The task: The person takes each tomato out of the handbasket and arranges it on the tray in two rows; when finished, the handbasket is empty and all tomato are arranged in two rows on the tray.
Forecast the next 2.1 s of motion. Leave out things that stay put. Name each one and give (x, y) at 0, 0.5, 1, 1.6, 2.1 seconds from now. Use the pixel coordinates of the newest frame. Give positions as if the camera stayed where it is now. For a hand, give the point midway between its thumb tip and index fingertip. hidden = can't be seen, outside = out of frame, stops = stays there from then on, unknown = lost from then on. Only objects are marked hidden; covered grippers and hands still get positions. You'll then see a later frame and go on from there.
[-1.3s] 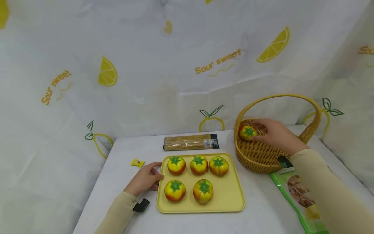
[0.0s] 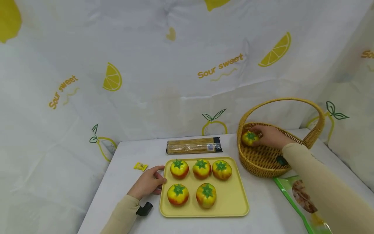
yellow-red tomato: (251, 138) (258, 140) (252, 151) (231, 182) (230, 190)
right hand: (255, 138) (263, 140) (257, 151) (236, 181) (235, 191)

